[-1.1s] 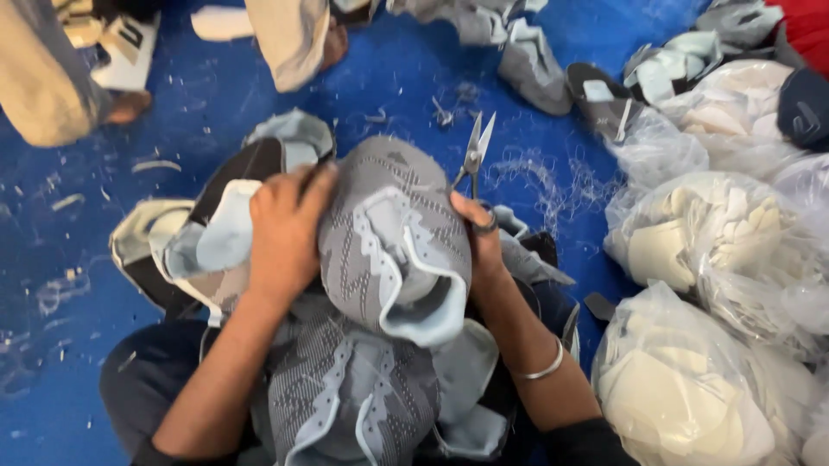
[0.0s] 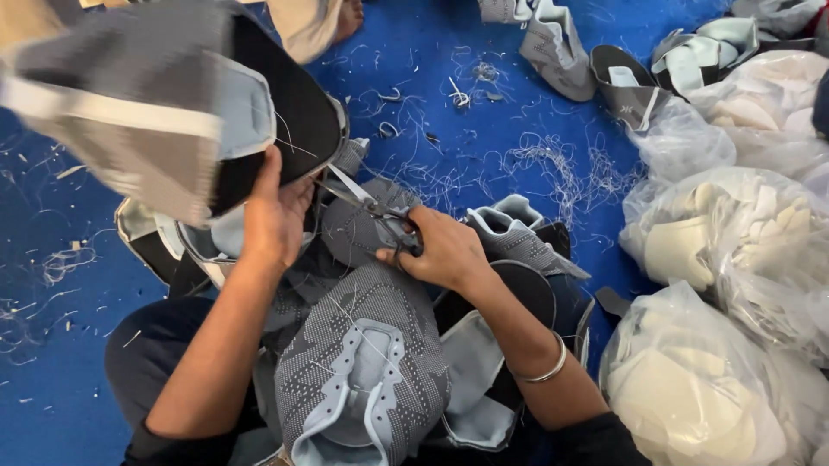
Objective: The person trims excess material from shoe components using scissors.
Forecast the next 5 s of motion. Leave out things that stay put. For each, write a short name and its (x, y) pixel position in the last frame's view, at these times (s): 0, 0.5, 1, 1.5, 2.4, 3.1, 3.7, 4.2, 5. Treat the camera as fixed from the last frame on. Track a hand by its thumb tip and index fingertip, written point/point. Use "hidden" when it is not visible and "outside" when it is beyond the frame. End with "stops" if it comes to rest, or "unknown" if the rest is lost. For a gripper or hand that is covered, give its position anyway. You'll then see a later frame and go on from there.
gray knit shoe upper with pale blue tongue: (181, 110) (249, 142) (359, 159) (324, 145) (285, 123) (294, 126) (291, 132) (361, 171) (326, 168)
metal scissors with dark handles: (376, 210) (417, 171) (517, 154) (438, 158) (388, 187) (381, 201) (410, 183) (466, 165) (386, 194)
left hand: (269, 154)/(286, 146) (290, 163)/(297, 146) (364, 219)/(372, 202) (324, 172)/(327, 159) (307, 164)/(293, 151) (306, 163)/(297, 148) (304, 166)/(294, 142) (327, 185)/(338, 165) (291, 157)/(300, 154)
right hand: (379, 256)/(412, 230) (405, 213)/(413, 228) (440, 198)/(459, 180) (423, 196)/(427, 204) (410, 215)/(434, 210) (386, 229)/(430, 225) (398, 233)/(433, 233) (413, 214)/(416, 185) (402, 224)/(426, 225)

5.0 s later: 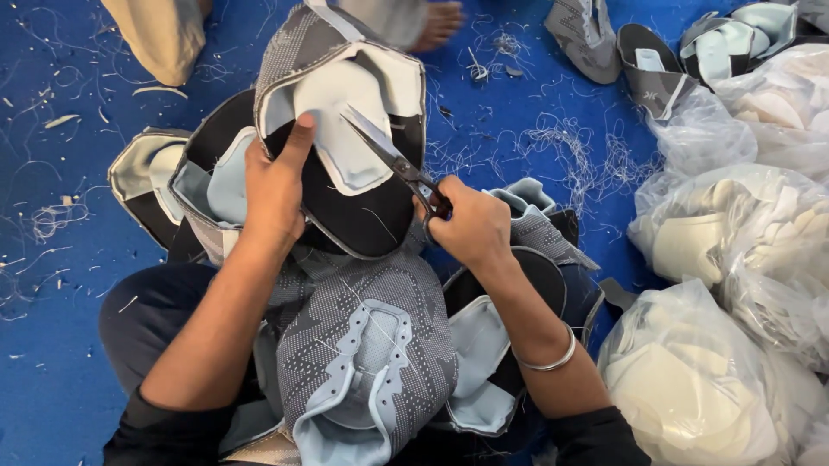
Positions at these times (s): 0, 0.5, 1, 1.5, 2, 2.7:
gray knit shoe upper with pale blue tongue: (341, 133) (344, 134) (348, 138) (334, 131) (337, 131) (317, 88)
metal scissors with dark handles: (402, 167) (399, 166) (400, 165) (395, 172) (400, 169) (456, 130)
left hand: (305, 118)/(313, 116) (307, 118)/(316, 130) (311, 122)/(322, 133) (294, 115)/(304, 120) (300, 115)/(310, 117) (293, 120)/(290, 96)
right hand: (416, 200)/(441, 203) (420, 198)/(443, 201) (414, 195)/(446, 203) (403, 207)/(440, 208) (406, 202)/(442, 207) (434, 175)/(440, 191)

